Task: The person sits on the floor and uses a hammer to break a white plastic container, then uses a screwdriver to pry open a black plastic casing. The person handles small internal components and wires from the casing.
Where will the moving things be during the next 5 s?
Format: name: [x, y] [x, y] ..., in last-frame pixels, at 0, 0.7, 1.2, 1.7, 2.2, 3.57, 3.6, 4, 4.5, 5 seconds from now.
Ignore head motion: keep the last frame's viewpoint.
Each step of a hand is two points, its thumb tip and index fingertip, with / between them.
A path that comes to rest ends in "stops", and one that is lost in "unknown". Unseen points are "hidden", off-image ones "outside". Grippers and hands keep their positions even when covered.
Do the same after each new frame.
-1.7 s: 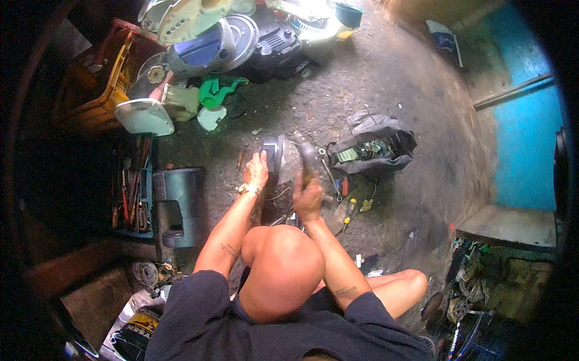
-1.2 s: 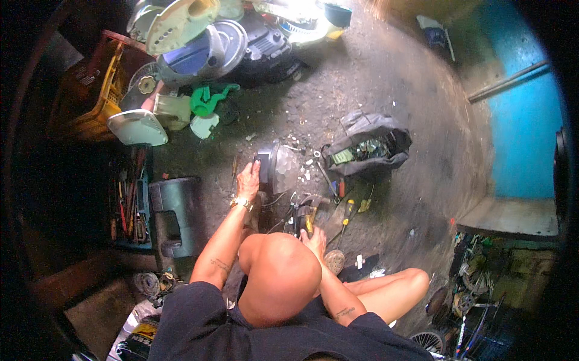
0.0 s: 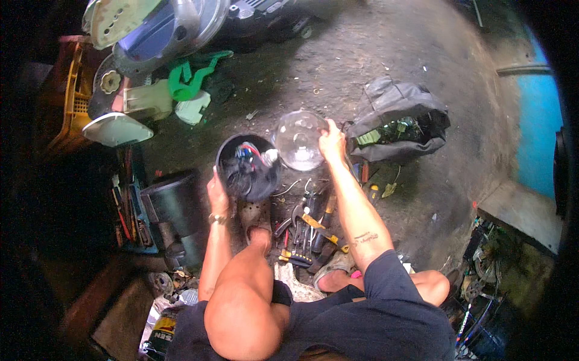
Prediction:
clear plastic bowl-shaped container: [301, 141] [434, 205] [439, 307] [361, 325] hidden hidden hidden hidden hidden hidden
round black plastic casing: [248, 168] [184, 155] [219, 125] [305, 82] [423, 208] [421, 277] [423, 278] [423, 272] [398, 273] [391, 260]
small circuit board with wires and white discs: [258, 156] [197, 141] [251, 106] [373, 70] [433, 204] [417, 289] [418, 289] [428, 307] [433, 290] [432, 287]
left hand: [216, 168]/[231, 171] [158, 175]/[165, 157] [318, 128]/[325, 111] [387, 141]/[384, 129] [424, 226]/[420, 198] [419, 288]/[417, 231] [419, 294]/[418, 234] [399, 276]/[423, 236] [424, 265]/[410, 217] [423, 238]/[390, 214]
right hand: [324, 131]/[324, 119] [465, 206]/[469, 190] [447, 317]/[451, 313] [371, 329]/[376, 331] [410, 319]/[414, 316] [436, 272]/[425, 278] [437, 271]/[426, 277] [451, 291]/[431, 298] [440, 291]/[421, 295] [449, 284]/[430, 282]

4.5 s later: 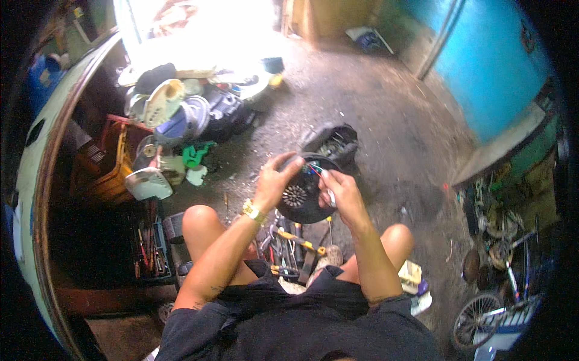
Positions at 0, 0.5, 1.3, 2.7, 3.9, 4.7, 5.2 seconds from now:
round black plastic casing: [307, 189] [308, 193] [269, 158] [240, 143] [288, 155] [276, 153] [278, 154]
red-handled screwdriver: [313, 191] [313, 191] [313, 191] [317, 190] [323, 162] [301, 150] [285, 144]
small circuit board with wires and white discs: [321, 176] [326, 180] [273, 147] [240, 136] [285, 145] [282, 150] [281, 153]
left hand: [298, 161]/[292, 157] [295, 156]/[293, 169] [248, 147]/[254, 150] [218, 142]/[215, 143] [249, 144]/[257, 140] [262, 146]/[246, 138] [263, 144]/[248, 142]
right hand: [324, 173]/[321, 187] [333, 171]/[323, 179] [329, 193]/[327, 193] [317, 193]/[324, 192] [335, 172]/[333, 154] [312, 156]/[315, 146] [307, 152]/[300, 135]

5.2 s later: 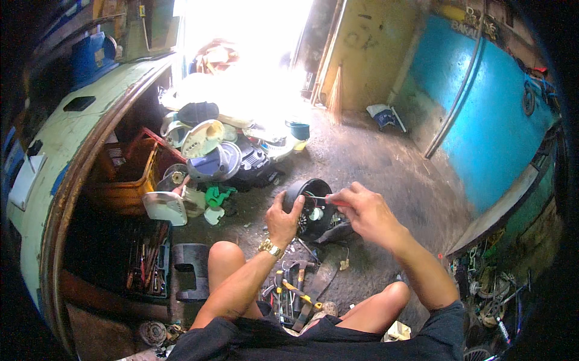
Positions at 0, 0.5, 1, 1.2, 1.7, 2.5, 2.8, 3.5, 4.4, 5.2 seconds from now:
round black plastic casing: [309, 208] [301, 205] [303, 204] [303, 204] [302, 204] [315, 206] [317, 206] [312, 200] [311, 205] [274, 199]
red-handled screwdriver: [329, 199] [318, 189] [326, 188] [326, 187] [324, 186] [340, 180] [356, 209] [351, 253] hidden [336, 285]
small circuit board with wires and white discs: [312, 208] [306, 204] [309, 202] [309, 203] [307, 202] [317, 203] [319, 202] [310, 217] hidden [324, 272]
left hand: [301, 197]/[286, 193] [287, 190]/[273, 189] [290, 189]/[278, 189] [291, 189]/[277, 190] [291, 189]/[278, 191] [282, 189]/[291, 193] [283, 189]/[294, 190] [285, 188]/[287, 182] [304, 211]/[301, 189] [251, 184]/[250, 180]
right hand: [340, 208]/[337, 195] [329, 185]/[333, 169] [333, 187]/[337, 170] [334, 187]/[335, 172] [329, 187]/[334, 170] [353, 163]/[359, 161] [347, 174]/[346, 181] [312, 212]/[318, 214] [296, 224]/[295, 221] [327, 251]/[325, 265]

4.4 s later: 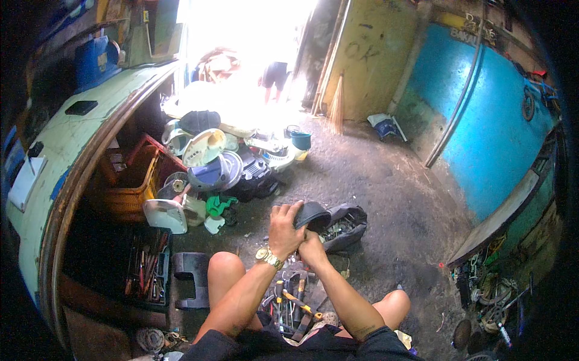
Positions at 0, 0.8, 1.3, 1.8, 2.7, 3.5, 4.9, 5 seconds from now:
round black plastic casing: [311, 218] [273, 210] [277, 235] [272, 288] [276, 145] stops
red-handled screwdriver: hidden [336, 297] [331, 290] hidden hidden [368, 264] [371, 260] [366, 261]
small circuit board with wires and white discs: hidden [324, 284] [324, 281] [319, 285] [320, 274] [345, 249] [346, 239] [343, 238]
left hand: [304, 223]/[301, 201] [251, 195]/[250, 191] [277, 218]/[264, 208] [266, 279]/[257, 273] [262, 177]/[253, 170] [345, 260]/[345, 251] [335, 230]/[336, 233] [334, 236]/[333, 231]
right hand: [296, 236]/[294, 233] [327, 263]/[324, 277] [324, 265]/[322, 276] [320, 273]/[320, 284] [321, 273]/[322, 281] [357, 231]/[349, 237] [375, 227]/[366, 231] [370, 230]/[362, 238]

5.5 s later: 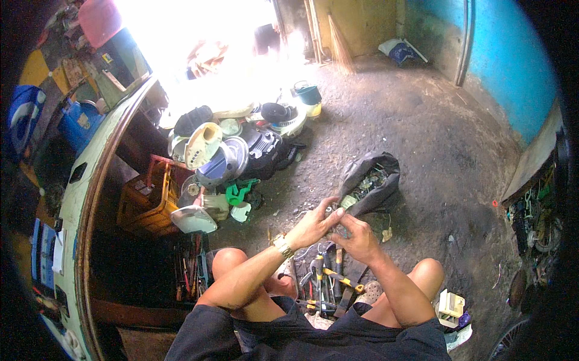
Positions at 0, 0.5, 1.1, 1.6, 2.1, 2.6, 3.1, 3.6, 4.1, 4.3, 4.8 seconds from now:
small circuit board with wires and white discs: [337, 224] [340, 226] [339, 229] [340, 232] [344, 232] [342, 232] [343, 235] [346, 229] [348, 227] [345, 228] [343, 232]
left hand: [340, 212]/[336, 199] [342, 214]/[341, 218] [338, 207]/[333, 205] [336, 202]/[335, 205] [344, 215]/[338, 220] [343, 224]/[334, 223] [334, 217]/[331, 227] [337, 212]/[334, 223] [339, 209]/[338, 228] [338, 209]/[339, 230] [340, 208]/[332, 220]
right hand: [331, 237]/[335, 219] [332, 233]/[340, 216] [331, 234]/[337, 220] [332, 236]/[337, 222] [343, 234]/[342, 220] [349, 228]/[341, 223] [346, 231]/[341, 226] [345, 227]/[343, 222] [344, 227]/[345, 220] [342, 227]/[344, 222] [345, 226]/[347, 206]

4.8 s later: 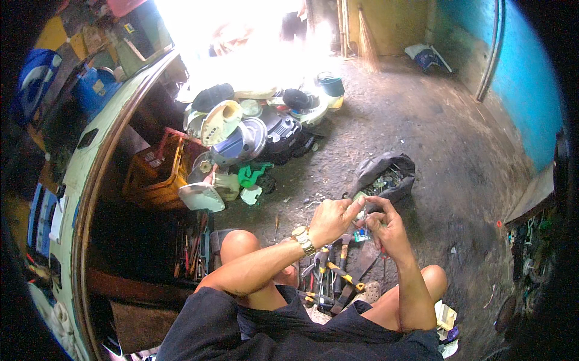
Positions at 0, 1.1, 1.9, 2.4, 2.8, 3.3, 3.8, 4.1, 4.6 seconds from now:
red-handled screwdriver: [384, 257] hidden hidden [388, 223] [383, 220] [371, 238] [376, 248] [372, 250] hidden
small circuit board with wires and white discs: [361, 226] [362, 211] [359, 209] [357, 203] [357, 198] [360, 197] [353, 199] [351, 196] [352, 203]
left hand: [361, 200]/[350, 213] [359, 196]/[351, 222] [351, 201]/[350, 205] [353, 188]/[345, 204] [357, 186]/[345, 198] [353, 184]/[341, 192] [340, 190]/[340, 177] [333, 185]/[335, 176] [342, 206]/[348, 187]
right hand: [365, 220]/[368, 200] [359, 217]/[369, 197] [368, 210]/[372, 202] [369, 198]/[367, 197] [369, 191]/[364, 191] [365, 197]/[360, 193] [366, 210]/[361, 198] [369, 203]/[360, 199] [359, 211]/[357, 196]

